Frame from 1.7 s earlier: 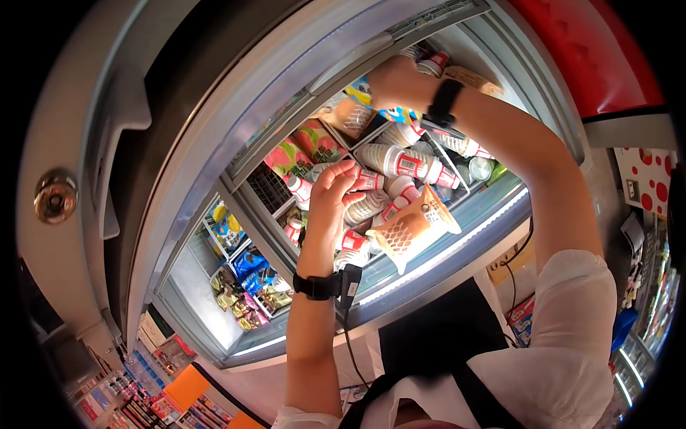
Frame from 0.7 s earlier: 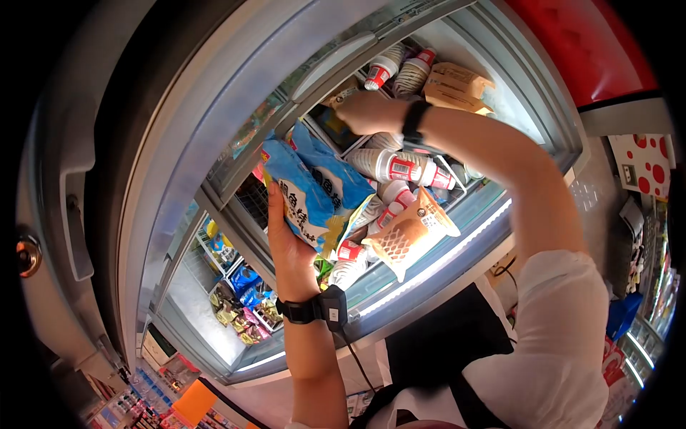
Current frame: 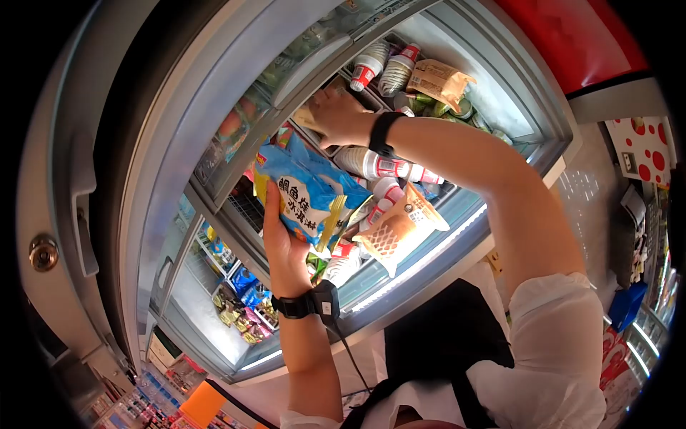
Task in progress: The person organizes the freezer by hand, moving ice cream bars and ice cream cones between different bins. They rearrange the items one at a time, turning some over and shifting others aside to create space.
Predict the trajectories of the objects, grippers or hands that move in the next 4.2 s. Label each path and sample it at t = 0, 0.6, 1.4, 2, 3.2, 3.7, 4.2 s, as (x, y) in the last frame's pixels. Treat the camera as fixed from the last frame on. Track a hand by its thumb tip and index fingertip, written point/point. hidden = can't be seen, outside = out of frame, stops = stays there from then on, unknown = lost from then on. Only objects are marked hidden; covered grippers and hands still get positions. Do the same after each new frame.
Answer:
tan waffle cone packet: (311, 115) (344, 102) (328, 114) hidden hidden hidden hidden
tan waffle cone packet: (441, 83) (441, 83) (391, 106) (318, 124) hidden hidden hidden
tan waffle cone packet: (401, 228) (401, 228) (401, 228) (401, 228) (334, 98) (319, 127) (319, 127)
right hand: (324, 132)/(314, 104) (325, 139)/(308, 125) (388, 95)/(394, 88) (328, 121)/(320, 105) (322, 136)/(318, 105) (278, 65)/(280, 53) (256, 78)/(259, 67)

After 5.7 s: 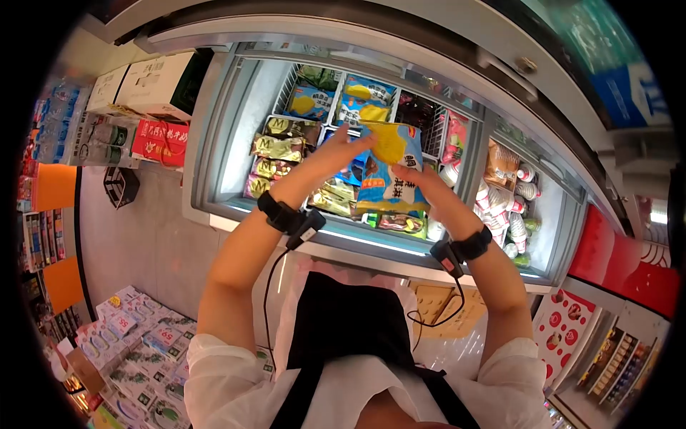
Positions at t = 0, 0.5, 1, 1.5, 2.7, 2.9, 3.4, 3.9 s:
blue and yellow taiyaki ice cream packs: (390, 166) (423, 125) (402, 117) hidden hidden (409, 122) (357, 111) (331, 111)
left hand: (373, 135)/(352, 127) (264, 104)/(270, 99) (269, 108)/(278, 105) (269, 110)/(277, 105) (292, 140)/(294, 136) (288, 136)/(291, 133) (286, 131)/(289, 128) (286, 130)/(289, 128)
right hand: (395, 166)/(392, 163) (423, 123)/(437, 124) (401, 125)/(405, 128) (411, 144)/(408, 141) (406, 123)/(416, 128) (415, 116)/(431, 117) (376, 107)/(377, 96) (348, 123)/(337, 105)

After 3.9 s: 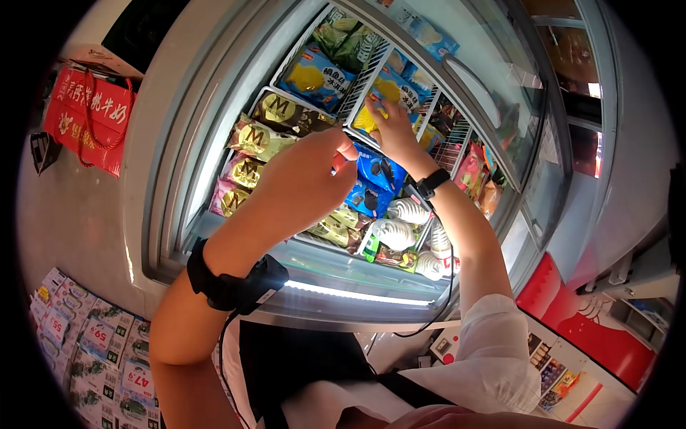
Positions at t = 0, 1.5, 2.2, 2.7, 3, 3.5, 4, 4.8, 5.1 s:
blue and yellow taiyaki ice cream pack: (397, 92) (413, 86) (411, 78) (411, 78) (405, 79) (410, 85) (412, 88) (396, 77) (404, 85)
left hand: (348, 165)/(345, 156) (347, 164)/(345, 151) (346, 169)/(346, 157) (350, 174)/(350, 162) (353, 175)/(351, 160) (357, 180)/(356, 167) (346, 165)/(346, 155) (349, 174)/(348, 160) (345, 165)/(344, 152)
right hand: (373, 131)/(370, 103) (416, 99)/(427, 85) (436, 39)/(450, 35) (429, 38)/(449, 34) (405, 44)/(422, 38) (412, 48)/(430, 39) (431, 79)/(440, 70) (392, 93)/(404, 70) (332, 69)/(337, 54)

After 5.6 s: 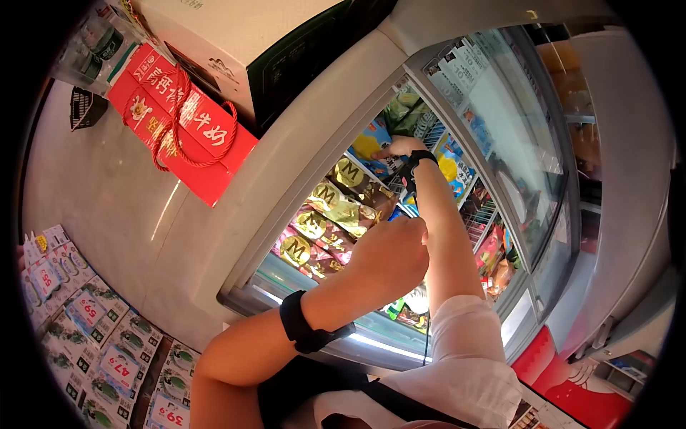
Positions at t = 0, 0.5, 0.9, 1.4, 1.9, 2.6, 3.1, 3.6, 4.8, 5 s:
blue and yellow taiyaki ice cream pack: (372, 145) (393, 140) (481, 220) (456, 221) (450, 225) (456, 217) hidden hidden hidden hidden
blue and yellow taiyaki ice cream pack: hidden hidden (385, 149) (385, 149) (385, 149) (385, 149) (385, 149) (367, 142) stops
left hand: (419, 250)/(419, 240) (418, 237)/(416, 227) (418, 237)/(416, 225) (422, 248)/(418, 238) (423, 246)/(419, 236) (422, 246)/(420, 238) (423, 249)/(422, 242) (419, 251)/(418, 241) (419, 241)/(417, 230) (411, 227)/(412, 218)
right hand: (372, 159)/(390, 144) (390, 156)/(416, 141) (489, 214)/(485, 214) (456, 222)/(459, 229) (444, 227)/(448, 230) (436, 230)/(435, 231) (468, 193)/(467, 194) (368, 138)/(370, 124) (367, 165)/(373, 132) (373, 162)/(383, 136)

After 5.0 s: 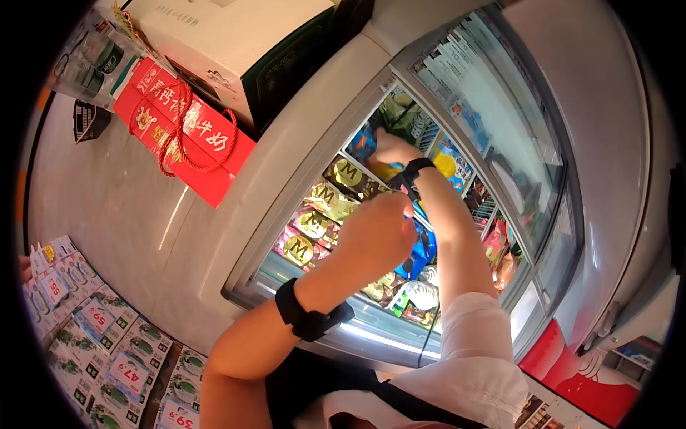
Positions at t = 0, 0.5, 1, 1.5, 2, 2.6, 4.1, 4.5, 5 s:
blue and yellow taiyaki ice cream pack: (364, 143) (435, 199) (451, 240) (480, 228) (499, 249) hidden hidden hidden hidden
blue and yellow taiyaki ice cream pack: (384, 168) (401, 169) (431, 222) (423, 229) (437, 251) (461, 222) hidden hidden hidden
green ice cream bar packs: (401, 113) (401, 113) (401, 113) (401, 113) (401, 113) (401, 113) (408, 116) (427, 142) (463, 218)
left hand: (406, 220)/(406, 211) (427, 184)/(379, 172) (445, 265)/(430, 212) (436, 236)/(425, 209) (454, 266)/(431, 238) (432, 238)/(424, 224) (393, 218)/(386, 210) (391, 200)/(383, 188) (387, 204)/(381, 193)
right hand: (371, 162)/(380, 137) (402, 215)/(428, 187) (428, 264)/(440, 233) (476, 231)/(480, 234) (452, 256)/(440, 226) (466, 230)/(467, 213) (406, 109)/(399, 111) (454, 168)/(453, 164) (479, 243)/(483, 239)

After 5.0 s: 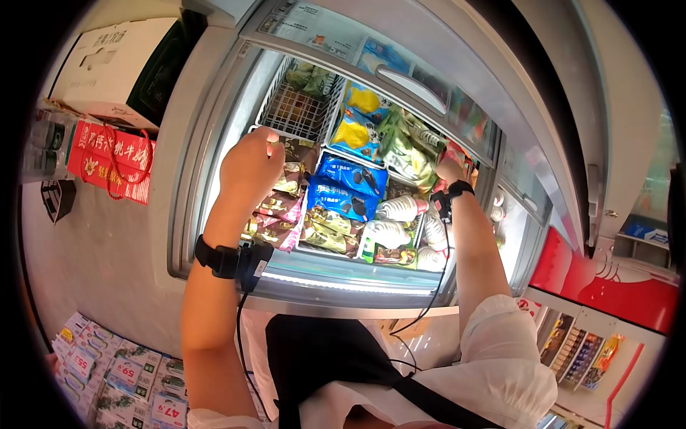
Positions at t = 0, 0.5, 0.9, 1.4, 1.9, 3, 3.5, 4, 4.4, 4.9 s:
green ice cream bar packs: (411, 148) (405, 143) (409, 151) (385, 165) (413, 155) (413, 147) (412, 151) (394, 125) (394, 125) hidden
green ice cream bar packs: (308, 77) (308, 77) (308, 77) (308, 77) (308, 77) (308, 77) (308, 77) (308, 77) (319, 65) (303, 89)
left hand: (278, 147)/(273, 140) (284, 150)/(278, 143) (285, 151)/(279, 144) (285, 151)/(278, 144) (285, 152)/(279, 146) (291, 154)/(283, 148) (294, 156)/(287, 146) (282, 151)/(277, 143) (272, 150)/(262, 154) (265, 142)/(255, 136)
right hand: (435, 167)/(440, 163) (406, 154)/(415, 113) (420, 138)/(430, 124) (405, 150)/(416, 150) (416, 136)/(428, 131) (423, 149)/(429, 128) (400, 144)/(395, 133) (309, 85)/(313, 84) (299, 80)/(297, 75) (307, 85)/(316, 83)

